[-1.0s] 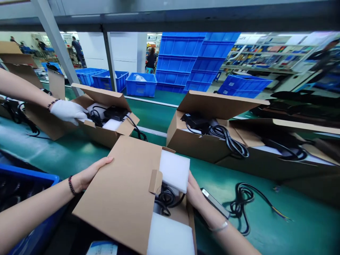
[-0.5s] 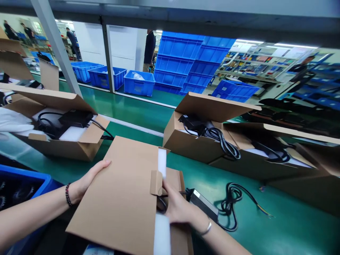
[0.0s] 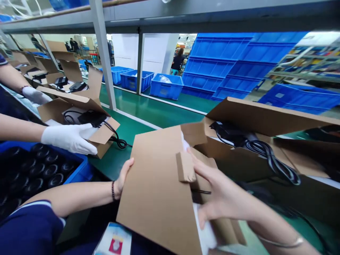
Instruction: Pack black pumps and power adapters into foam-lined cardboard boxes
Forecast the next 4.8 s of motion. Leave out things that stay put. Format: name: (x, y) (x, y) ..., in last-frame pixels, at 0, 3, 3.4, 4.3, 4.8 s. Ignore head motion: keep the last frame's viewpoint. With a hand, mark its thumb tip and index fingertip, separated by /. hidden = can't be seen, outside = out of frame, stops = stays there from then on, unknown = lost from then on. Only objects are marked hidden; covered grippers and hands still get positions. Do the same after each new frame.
brown cardboard box: (165, 188) (120, 118) (117, 116) stops
brown cardboard box: (255, 145) (255, 145) (234, 145) (188, 189) (211, 179)
black power adapter with cable: (229, 132) (229, 132) (228, 132) (170, 163) (213, 236)
notched white foam insert: (185, 144) (132, 120) (123, 118) stops
white foam block: (205, 230) (110, 108) (109, 106) stops
left hand: (137, 159)/(153, 168) (121, 126)/(114, 125) (111, 116)/(111, 107) (157, 175)/(164, 146) outside/(191, 187)
right hand: (193, 224)/(176, 158) (229, 162)/(241, 148) (219, 151)/(225, 142) outside/(183, 202) outside

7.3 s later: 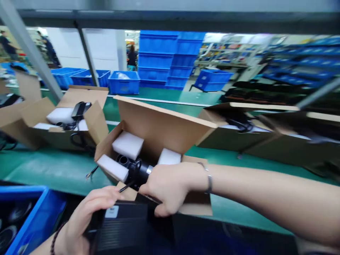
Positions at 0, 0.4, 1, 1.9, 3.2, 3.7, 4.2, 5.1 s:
brown cardboard box: (151, 152) (155, 153) (129, 162) (121, 174) (134, 154) (134, 154) (126, 166) (142, 172)
black power adapter with cable: (122, 227) (115, 153) (179, 150) (187, 163) stops
black slotted strainer cap: hidden hidden hidden hidden outside outside (99, 140) (171, 133)
notched white foam insert: (121, 156) hidden hidden hidden hidden (155, 141) (156, 146) (141, 151)
white foam block: (169, 159) (165, 160) (159, 176) (150, 200) stops
left hand: (99, 253)/(112, 202) (97, 158)/(108, 122) (190, 162)/(180, 133) (145, 127)/(138, 132) outside outside (98, 151)/(95, 113) (175, 134)/(169, 119)
right hand: (155, 220)/(149, 200) (129, 183)/(138, 183) (195, 155)/(166, 155) (128, 153)/(127, 146) unknown

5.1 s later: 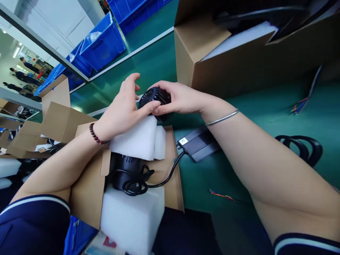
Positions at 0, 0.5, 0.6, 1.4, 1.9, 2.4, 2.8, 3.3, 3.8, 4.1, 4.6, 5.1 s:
black slotted strainer cap: (156, 102) (163, 106) (162, 110) (140, 126) (145, 128) stops
notched white foam insert: (135, 138) (124, 139) (120, 139) (111, 143) (117, 155) (114, 149) (115, 151) (112, 151) (112, 148) stops
right hand: (152, 111)/(150, 93) (144, 98)/(145, 104) (143, 102)/(144, 107) (123, 123)/(131, 119) (131, 124)/(138, 122) (133, 124)/(140, 130) (131, 123)/(141, 124) (131, 122)/(143, 125) (132, 117)/(144, 124) (133, 109)/(145, 119) (138, 107)/(145, 116) (138, 107)/(144, 116)

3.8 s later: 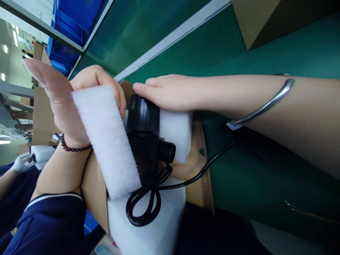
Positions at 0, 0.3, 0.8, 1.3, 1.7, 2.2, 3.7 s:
right hand: (131, 91)/(150, 99) (128, 76)/(152, 91) (137, 70)/(151, 86) (136, 70)/(150, 86) (136, 72)/(152, 87) (140, 66)/(152, 84) (145, 69)/(150, 72)

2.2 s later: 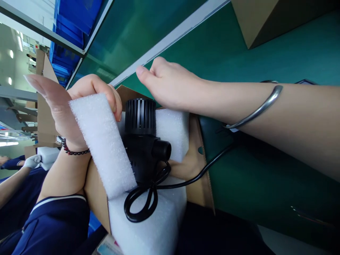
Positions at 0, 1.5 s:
right hand: (137, 70)/(150, 86) (142, 73)/(147, 74)

